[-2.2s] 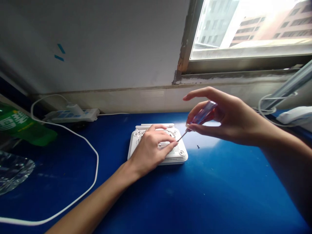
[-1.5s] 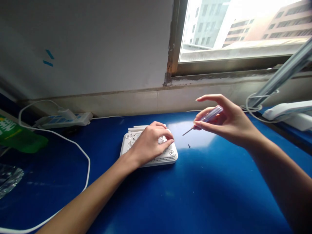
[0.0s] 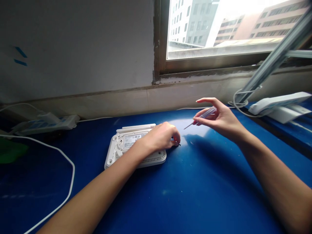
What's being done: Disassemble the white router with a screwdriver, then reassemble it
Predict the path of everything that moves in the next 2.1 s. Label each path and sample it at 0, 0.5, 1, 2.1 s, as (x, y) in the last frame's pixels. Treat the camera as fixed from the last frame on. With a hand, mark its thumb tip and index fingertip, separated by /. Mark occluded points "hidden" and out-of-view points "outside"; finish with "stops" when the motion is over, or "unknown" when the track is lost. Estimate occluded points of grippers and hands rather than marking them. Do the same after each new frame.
clear purple screwdriver handle: (206, 114) (205, 115) (190, 117) (168, 132)
metal screwdriver shaft with red collar: (193, 124) (191, 124) (177, 128) (157, 150)
left hand: (173, 143)/(181, 144) (174, 143)/(181, 133) (138, 170)/(147, 141) (141, 178)/(143, 137)
right hand: (192, 120)/(196, 103) (191, 120)/(198, 102) (179, 122)/(190, 106) (158, 147)/(166, 120)

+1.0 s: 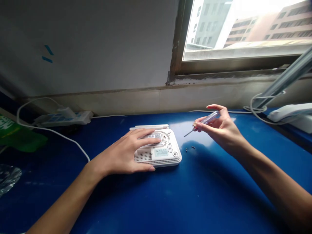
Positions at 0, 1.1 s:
clear purple screwdriver handle: (209, 120) (190, 133)
metal screwdriver shaft with red collar: (193, 130) (177, 151)
left hand: (152, 169)/(161, 141) (155, 177)/(156, 137)
right hand: (197, 124)/(208, 109) (177, 148)/(189, 122)

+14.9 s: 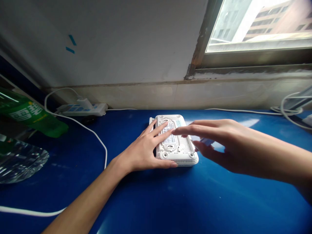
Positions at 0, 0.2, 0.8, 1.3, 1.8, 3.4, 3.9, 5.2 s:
right hand: (196, 147)/(174, 138) (193, 151)/(175, 142) (197, 146)/(172, 136) (200, 146)/(173, 131) (196, 149)/(173, 135) unknown

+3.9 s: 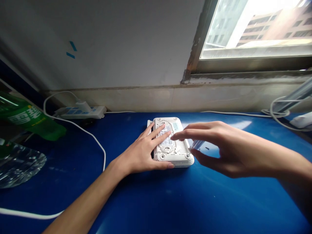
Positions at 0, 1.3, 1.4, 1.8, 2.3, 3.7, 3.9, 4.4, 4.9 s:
clear purple screwdriver handle: (198, 144) (196, 142) (196, 140) (193, 138) (193, 136) (209, 124) (210, 121) (228, 115) (234, 114)
metal screwdriver shaft with red collar: hidden hidden hidden hidden hidden (191, 144) (189, 140) (222, 132) (227, 129)
small black screw: hidden hidden hidden hidden hidden (184, 153) (179, 149) (195, 147) (207, 145)
right hand: (191, 151)/(169, 138) (188, 152)/(170, 136) (186, 148)/(170, 132) (188, 149)/(173, 131) (186, 150)/(177, 137) (195, 146)/(197, 130) (195, 143)/(199, 126) (217, 120)/(222, 111) (225, 117)/(227, 111)

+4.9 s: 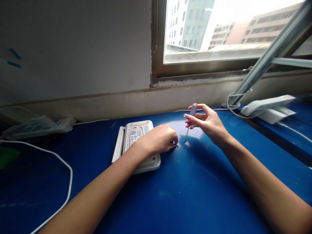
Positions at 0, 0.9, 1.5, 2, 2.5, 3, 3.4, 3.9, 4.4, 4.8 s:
clear purple screwdriver handle: (193, 112) (193, 111) (192, 116) (190, 121) (162, 122) (143, 150) (136, 141) (139, 145) (142, 148) (142, 148)
metal screwdriver shaft with red collar: (189, 127) (189, 126) (178, 125) (173, 126) (170, 139) (158, 148) (168, 133) (164, 132) (153, 142) (153, 143)
left hand: (173, 144)/(177, 146) (173, 145)/(177, 147) (161, 151)/(159, 134) (144, 163)/(146, 133) (146, 159)/(144, 130) (139, 154)/(143, 148) (134, 145)/(138, 138) (138, 149)/(140, 142) (141, 152)/(144, 144) (142, 154)/(146, 145)
right hand: (184, 116)/(189, 109) (185, 116)/(190, 108) (180, 118)/(189, 114) (174, 123)/(185, 118) (162, 135)/(165, 123) (153, 154)/(151, 150) (165, 132)/(168, 133) (166, 126)/(172, 126) (154, 139)/(157, 139) (154, 147)/(157, 140)

